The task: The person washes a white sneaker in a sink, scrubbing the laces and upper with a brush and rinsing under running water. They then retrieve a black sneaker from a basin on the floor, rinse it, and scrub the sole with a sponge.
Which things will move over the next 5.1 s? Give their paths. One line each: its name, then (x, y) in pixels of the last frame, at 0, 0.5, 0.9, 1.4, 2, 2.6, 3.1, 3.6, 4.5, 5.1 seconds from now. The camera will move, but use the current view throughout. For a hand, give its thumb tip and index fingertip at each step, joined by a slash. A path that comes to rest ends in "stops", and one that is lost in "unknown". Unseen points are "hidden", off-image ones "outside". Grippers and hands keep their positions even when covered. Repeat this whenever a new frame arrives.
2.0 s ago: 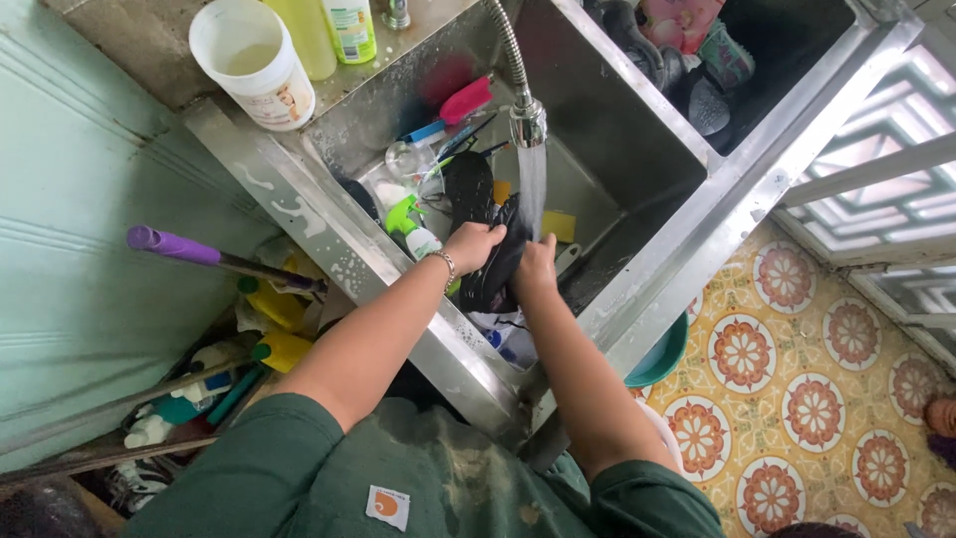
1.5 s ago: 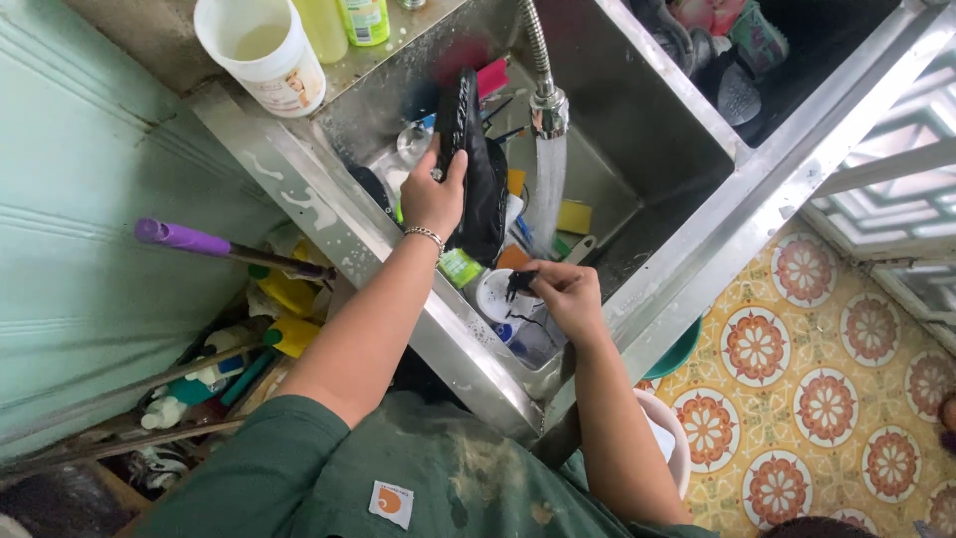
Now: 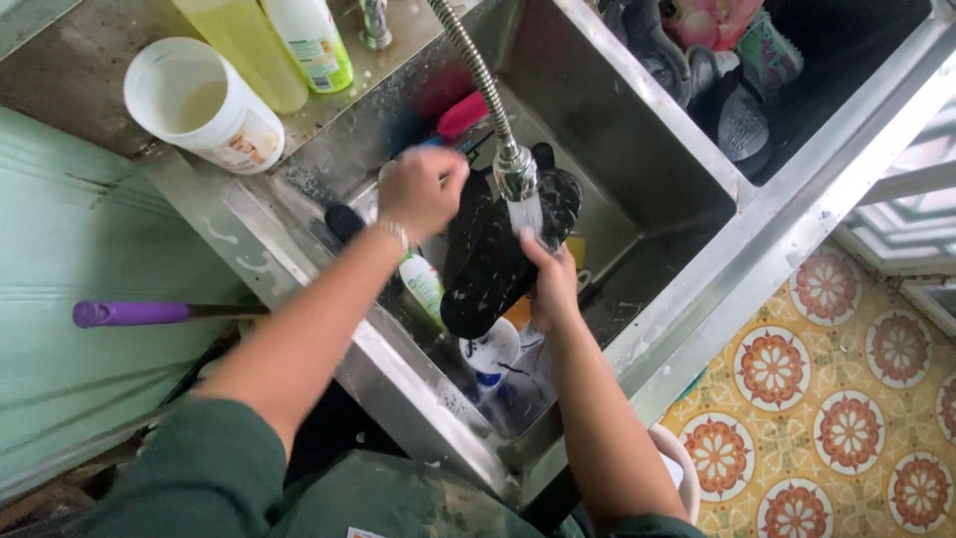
black sneaker: (505, 251) (505, 292) (530, 242) (391, 218) (360, 230) (395, 251) (424, 328) (408, 370) (402, 275) (412, 275)
spray bottle with green trigger: (421, 281) (421, 281) (421, 281) (421, 281) (458, 303) (515, 338) (516, 466) (551, 423) (590, 237) (588, 208)
green scrub brush: (544, 280) (544, 280) (544, 280) (544, 280) (544, 280) (544, 280) (544, 280) (544, 280) (544, 280) (563, 259)
left hand: (466, 171)/(464, 175) (413, 72)/(418, 30) (504, 290)/(484, 229) (394, 277)/(360, 250) (373, 271)/(337, 251) (379, 296)/(345, 274) (401, 359)/(355, 345) (386, 412)/(309, 400) (404, 324)/(322, 301) (409, 325)/(341, 302)
right hand: (523, 233)/(532, 229) (527, 245)/(521, 253) (561, 223)/(538, 228) (511, 233)/(516, 231) (390, 276)/(413, 257) (526, 297)/(526, 271) (463, 411)/(479, 385) (520, 391)/(546, 368) (611, 205)/(624, 221) (532, 279)/(555, 268)

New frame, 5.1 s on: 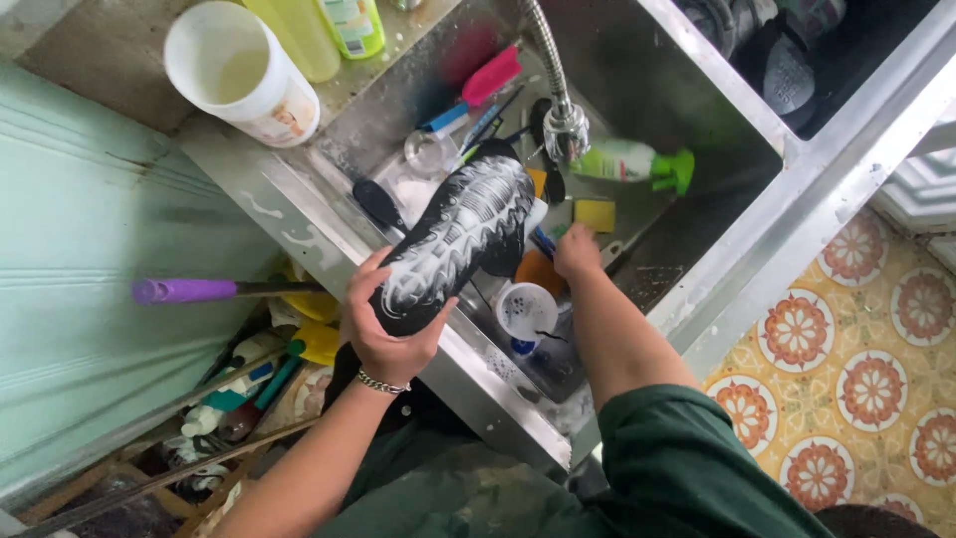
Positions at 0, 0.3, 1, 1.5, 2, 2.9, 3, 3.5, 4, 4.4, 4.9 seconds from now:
black sneaker: (456, 242) (470, 265) (565, 365) (573, 358) (571, 365) (581, 357) (576, 355) (577, 354) (576, 350) (574, 362) (582, 356)
green scrub brush: (596, 222) (610, 209) (602, 351) (646, 300) (580, 362) (555, 389) (647, 347) (572, 385) (648, 337) (572, 380) (676, 309)
left hand: (454, 292)/(387, 271) (465, 315)/(403, 284) (536, 401)/(526, 349) (524, 403)/(541, 365) (518, 405)/(538, 363) (524, 403)/(537, 357) (520, 406)/(536, 355) (518, 404)/(535, 353) (512, 403)/(538, 351) (529, 411)/(524, 333) (524, 403)/(538, 341)
right hand: (557, 248)/(579, 235) (596, 224)/(627, 205) (609, 311)/(624, 327) (640, 278)/(650, 298) (592, 325)/(602, 347) (580, 349)/(588, 376) (649, 325)/(653, 351) (593, 346)/(599, 371) (651, 316)/(660, 344) (597, 336)/(601, 364) (665, 287)/(668, 314)

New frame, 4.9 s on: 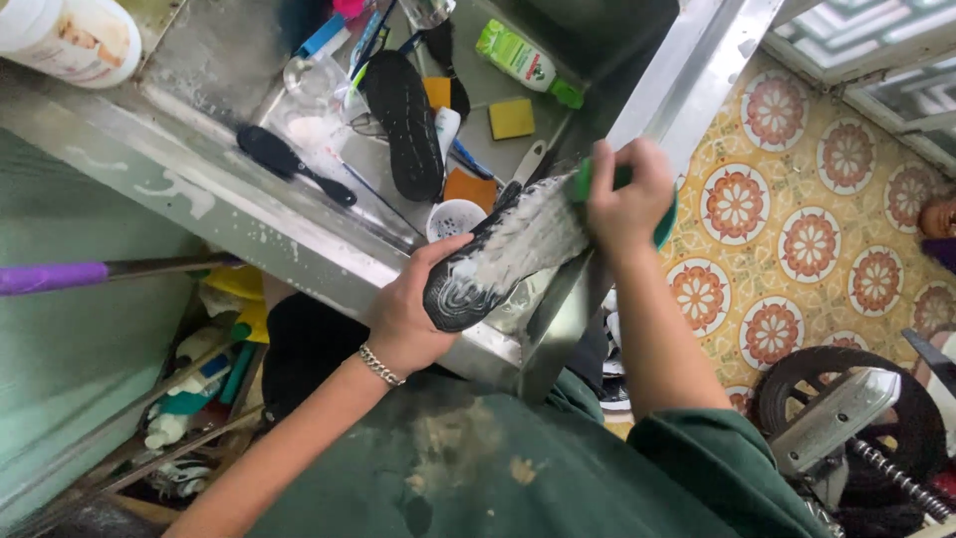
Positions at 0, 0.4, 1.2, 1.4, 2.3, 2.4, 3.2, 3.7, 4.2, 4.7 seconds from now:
black sneaker: (511, 248) (528, 232) (507, 257) (520, 244) (515, 244) (511, 246) (519, 248) (508, 251) stops
green scrub brush: (596, 179) (453, 286) (506, 246) (439, 320) (462, 334) (550, 244) (454, 351) (560, 231) (602, 210) (553, 247)
left hand: (464, 311)/(460, 242) (465, 309)/(456, 238) (483, 315)/(464, 237) (461, 290)/(463, 245) (479, 309)/(462, 250) (477, 316)/(465, 250) stops
right hand: (581, 159)/(590, 188) (475, 229)/(486, 254) (514, 210)/(520, 236) (433, 268)/(455, 288) (469, 283)/(489, 301) (536, 229)/(541, 259) (459, 297)/(481, 313) (563, 200)/(576, 229) (589, 190)/(602, 216) (546, 227)/(560, 245)

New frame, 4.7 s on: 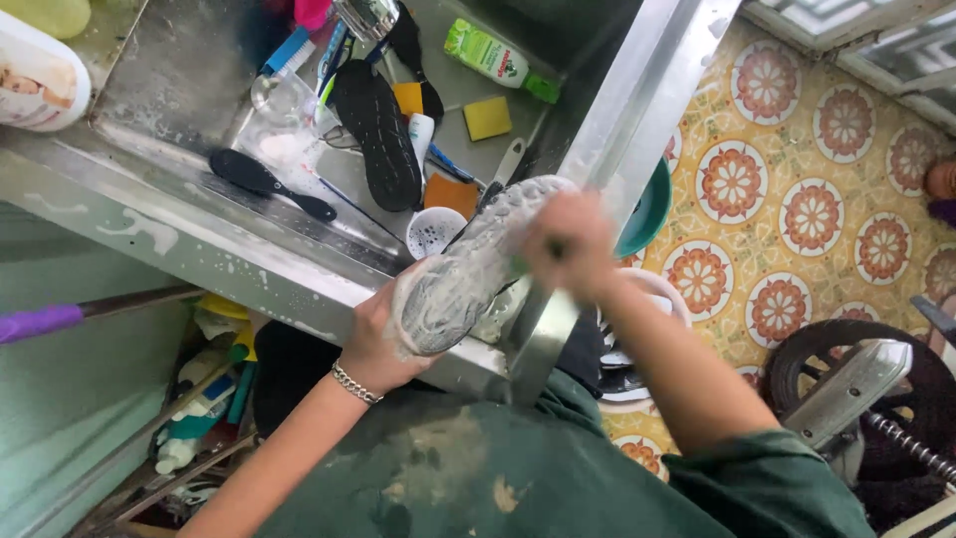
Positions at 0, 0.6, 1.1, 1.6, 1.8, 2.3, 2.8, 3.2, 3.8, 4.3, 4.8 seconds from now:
green scrub brush: (532, 254) (565, 197) (505, 230) (487, 246) (538, 203) (581, 214) (564, 228) (520, 247) (481, 267) (473, 250) (499, 235)
left hand: (458, 337)/(433, 265) (450, 348)/(433, 269) (449, 330)/(439, 274) (450, 342)/(431, 279) (445, 336)/(433, 275) (445, 345)/(433, 274) (440, 339)/(429, 270) (445, 339)/(433, 271) (442, 340)/(434, 274) (451, 328)/(438, 276) (462, 316)/(439, 277)
right hand: (523, 234)/(539, 251) (546, 178)/(561, 204) (498, 201)/(520, 222) (512, 183)/(525, 213) (537, 174)/(555, 199) (560, 196)/(571, 222) (544, 213)/(558, 239) (547, 201)/(552, 227) (499, 200)/(509, 227) (478, 209)/(494, 231) (480, 225)/(491, 253)

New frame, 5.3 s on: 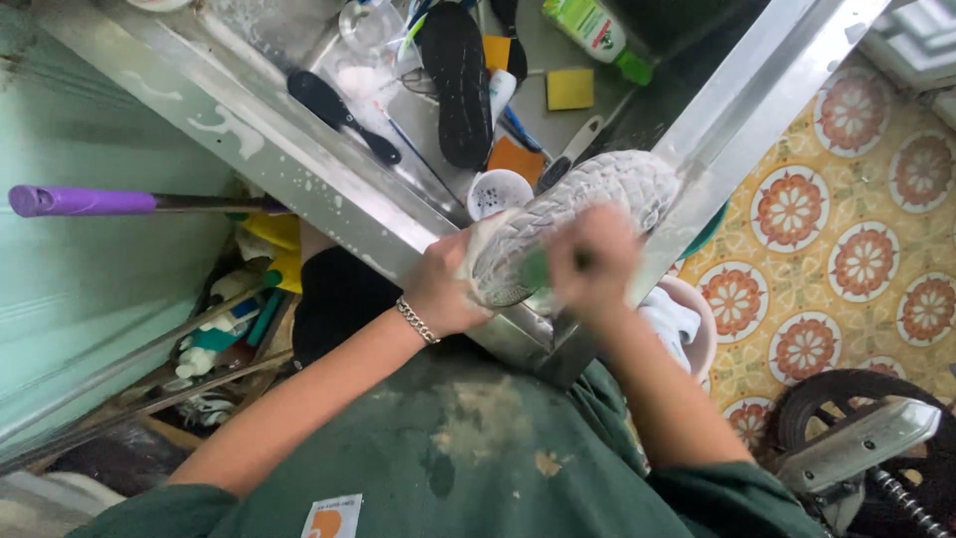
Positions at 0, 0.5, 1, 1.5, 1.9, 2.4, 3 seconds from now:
green scrub brush: (545, 267) (504, 312) (499, 312) (645, 197) (566, 248) (646, 202) (584, 248)
right hand: (545, 243)/(555, 268) (523, 257)/(539, 285) (527, 264)/(534, 286) (635, 172)/(638, 203) (609, 188)/(612, 219) (642, 177)/(658, 203) (616, 201)/(624, 231)

